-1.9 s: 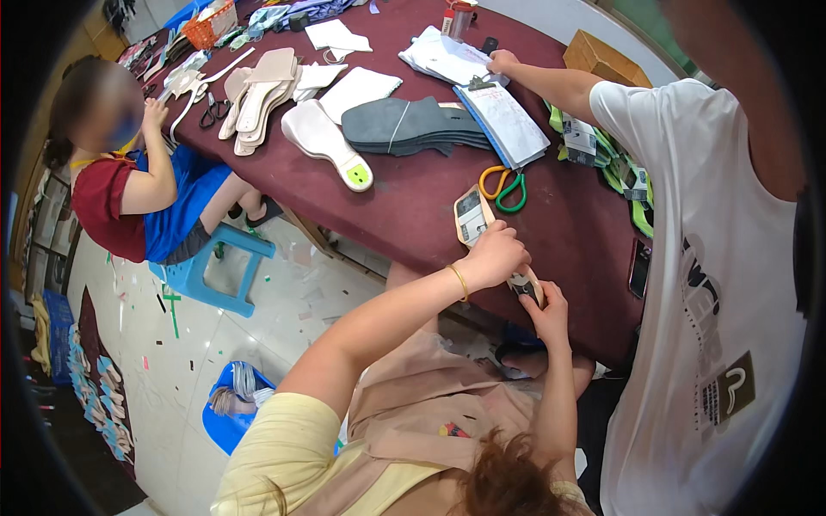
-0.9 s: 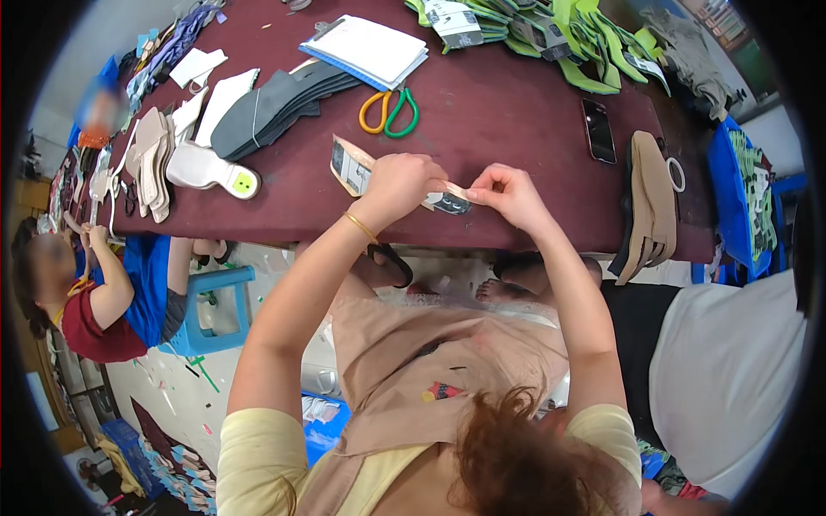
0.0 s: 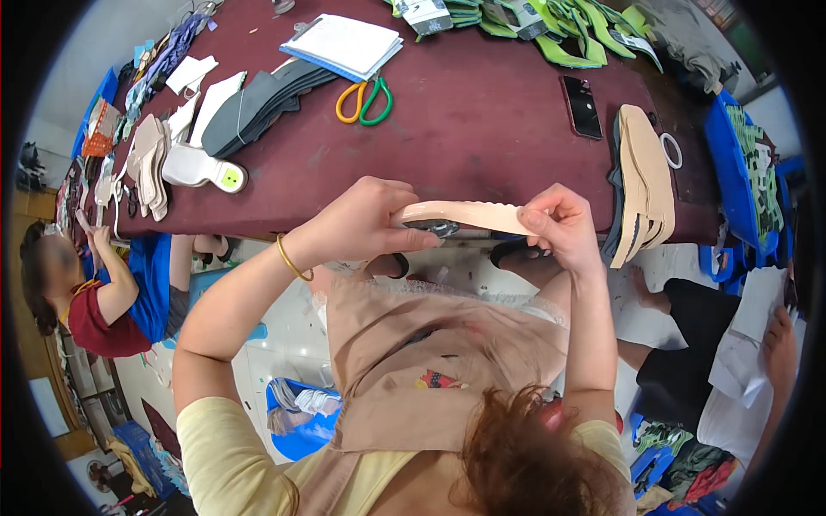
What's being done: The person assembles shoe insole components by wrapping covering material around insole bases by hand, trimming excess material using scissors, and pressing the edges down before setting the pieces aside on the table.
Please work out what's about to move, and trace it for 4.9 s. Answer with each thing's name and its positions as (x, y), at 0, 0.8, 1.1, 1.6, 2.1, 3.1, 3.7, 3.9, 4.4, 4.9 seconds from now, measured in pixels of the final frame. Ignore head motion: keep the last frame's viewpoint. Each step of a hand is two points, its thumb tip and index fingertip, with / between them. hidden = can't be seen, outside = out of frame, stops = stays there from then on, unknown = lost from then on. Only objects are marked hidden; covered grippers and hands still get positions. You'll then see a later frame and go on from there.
beige wrapped insole with green heel spot: (419, 219) (429, 255) (404, 254) (325, 297) (417, 285) (426, 234) (453, 263) (452, 269) (445, 299) (420, 313)
scissors with yellow and green handles: (364, 97) (364, 97) (364, 97) (398, 113) (526, 210) (505, 113) stops
left hand: (432, 247)/(413, 225) (446, 220)/(448, 217) (423, 224)/(424, 223) (302, 224)/(319, 226) (421, 181)/(436, 195) (405, 179)/(429, 189) (444, 181)/(481, 206) (447, 181)/(483, 193) (476, 223)/(486, 219) (483, 237)/(489, 274)
right hand: (525, 214)/(527, 215) (467, 235)/(466, 240) (428, 227)/(434, 231) (393, 156)/(394, 138) (512, 230)/(531, 190) (437, 230)/(459, 223) (453, 230)/(483, 240) (457, 224)/(485, 238) (499, 194)/(492, 198) (487, 226)/(499, 226)

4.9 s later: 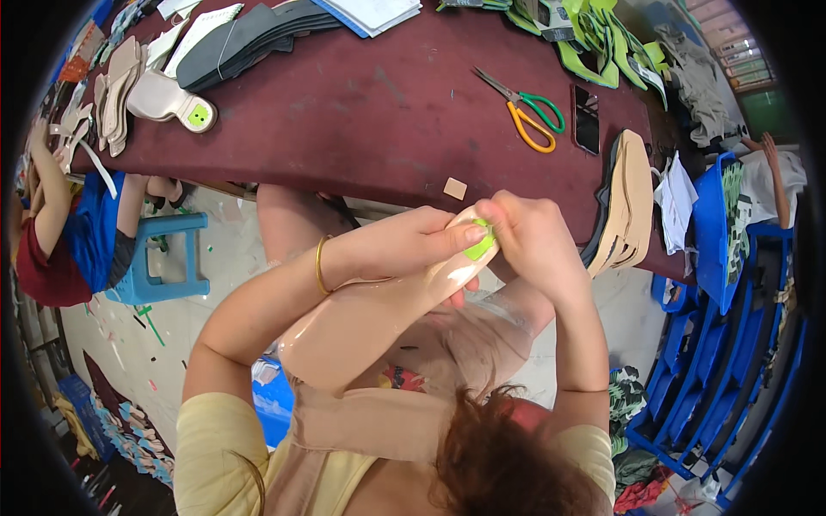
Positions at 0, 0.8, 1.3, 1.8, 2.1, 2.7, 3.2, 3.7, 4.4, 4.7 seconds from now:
beige wrapped insole with green heel spot: (394, 299) (430, 274) (443, 239) (450, 227) (450, 227) (374, 153) (372, 153) (370, 152) (375, 145) (250, 118)
scissors with yellow and green handles: (521, 106) (521, 106) (521, 106) (521, 106) (521, 106) (550, 96) (510, 99) (490, 101) (414, 93) (509, 82)
left hand: (480, 229)/(474, 269) (473, 238)/(450, 238) (472, 178)/(474, 220) (447, 182)/(473, 197) (453, 184)/(474, 203) (440, 176)/(428, 129) unknown
right hand: (482, 217)/(493, 220) (536, 181)/(508, 180) (541, 195)/(497, 153) (471, 196)/(454, 184) (475, 195)/(455, 182) (559, 107)/(549, 108) (541, 120)/(507, 126) (517, 108)/(489, 124) (438, 88)/(412, 110) (500, 92)/(522, 87)

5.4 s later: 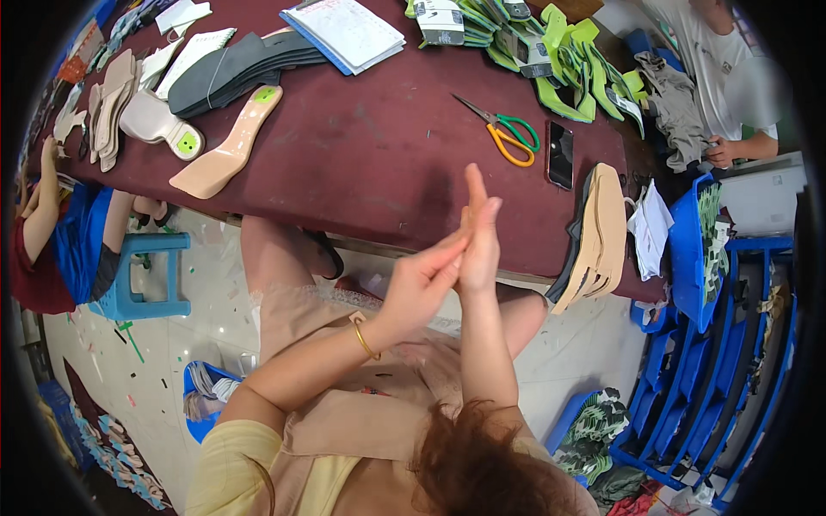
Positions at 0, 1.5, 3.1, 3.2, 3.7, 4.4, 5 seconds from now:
blue clipboard with papers: (345, 34) (345, 34) (355, 10) outside stops
beige insole covering sheet: (598, 235) (598, 235) (598, 235) (598, 235) (598, 235) (595, 227) (651, 301)
left hand: (458, 258)/(467, 233) (440, 284)/(445, 269) (366, 20)/(355, 25) (368, 24)/(353, 18) (422, 169)/(400, 183) (495, 298)/(486, 292) (612, 230)/(612, 218)
right hand: (490, 203)/(472, 172) (545, 218)/(551, 207) (468, 183)/(469, 177) (463, 182)/(464, 177) (478, 181)/(478, 180) (599, 208)/(602, 210) (659, 328)/(658, 319)

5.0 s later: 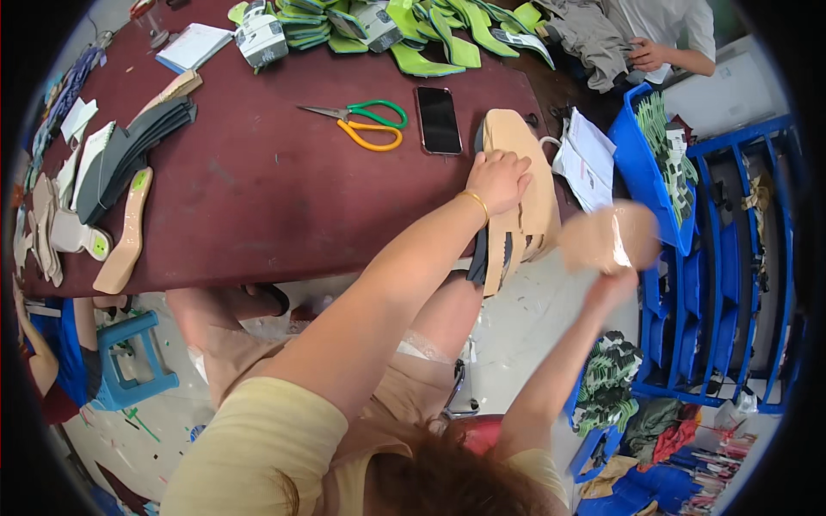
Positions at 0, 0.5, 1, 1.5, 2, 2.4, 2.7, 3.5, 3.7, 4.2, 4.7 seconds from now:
beige insole covering sheet: (609, 237) (632, 322) (284, 187) (327, 205) (298, 208) (298, 208) (298, 208) (298, 208) (298, 208) (313, 208) (302, 244)
green insole base with white printed underside: hidden hidden hidden (251, 9) (397, 199) (418, 247) (419, 258) (564, 336) (510, 380) (400, 315) (348, 297)
left hand: (527, 177)/(525, 162) (417, 191)/(440, 195) (260, 190)/(254, 177) (276, 196)/(263, 181) (268, 251)/(270, 236) (411, 332)/(393, 278) (408, 328)/(404, 296) (249, 330)/(254, 326) (281, 283)/(272, 289) (281, 174)/(271, 166) (282, 250)/(329, 238)
right hand: (627, 266)/(623, 256) (626, 347)/(631, 343) (269, 210)/(267, 182) (245, 31)/outside (471, 202)/(385, 170) (443, 294)/(452, 215) (433, 313)/(455, 234) (596, 311)/(567, 309) (568, 337)/(527, 377) (443, 340)/(425, 322) (392, 320)/(375, 323)

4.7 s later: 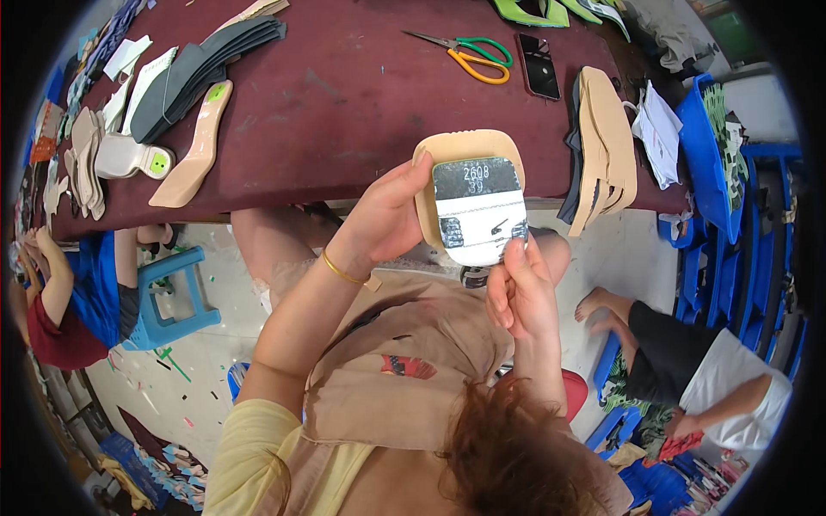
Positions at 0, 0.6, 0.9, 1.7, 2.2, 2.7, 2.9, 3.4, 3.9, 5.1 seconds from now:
beige insole covering sheet: (445, 148) (441, 149) (441, 148) (387, 219) (385, 211) (397, 186) (397, 180) (399, 172) (436, 169) (485, 174)
green insole base with white printed underside: (478, 210) (473, 207) (471, 205) (436, 228) (432, 215) (441, 196) (441, 201) (444, 189) (459, 206) (444, 200)
left hand: (424, 151)/(469, 149) (417, 150)/(469, 155) (417, 150)/(470, 155) (397, 149)/(429, 147) (405, 143)/(430, 143) (433, 202)/(444, 177) (425, 188)/(440, 171) (443, 197)/(438, 166) (462, 221)/(474, 206) (408, 168)/(436, 170)
right hand: (523, 235)/(498, 240) (514, 229)/(490, 231) (510, 226)/(487, 229) (471, 227)/(452, 214) (478, 222)/(451, 209) (467, 218)/(459, 198) (480, 213)/(466, 209) (458, 220)/(454, 196) (489, 218)/(462, 195) (454, 222)/(452, 204)

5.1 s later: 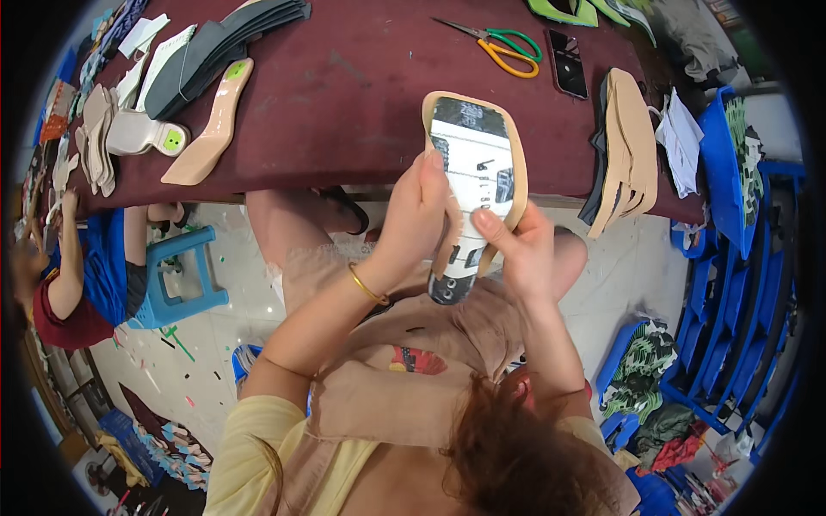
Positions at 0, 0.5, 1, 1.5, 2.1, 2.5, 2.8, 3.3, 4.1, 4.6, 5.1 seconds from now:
scissors with yellow and green handles: (496, 45) (496, 45) (496, 45) (496, 45) (496, 45) (496, 45) (496, 45) (496, 45) (496, 45) (496, 45) (478, 52)
beige insole covering sheet: (514, 168) (392, 178) (395, 163) (372, 91) (373, 97) (373, 97) (376, 97) (381, 75) (382, 199) (400, 226) (366, 240)
green insole base with white printed underside: (470, 191) (424, 165) (439, 172) (430, 112) (431, 114) (429, 114) (428, 114) (427, 119) (392, 201) (401, 207) (350, 237)
left hand: (436, 156)/(462, 160) (469, 183)/(470, 141) (460, 181)/(466, 122) (460, 104)/(451, 108) (465, 122)/(459, 118) (467, 126)/(461, 115) (476, 138)/(456, 126) (467, 160)/(462, 143) (413, 179)/(390, 183) (416, 162)/(417, 154) (340, 131)/(360, 148)
right hand: (480, 214)/(477, 195) (471, 204)/(484, 168) (473, 181)/(453, 162) (467, 139)/(466, 116) (499, 128)/(505, 132) (495, 154)/(500, 156) (489, 157)/(500, 153) (489, 153)/(499, 141) (460, 181)/(460, 183) (426, 176)/(431, 183) (505, 66)/(504, 44)

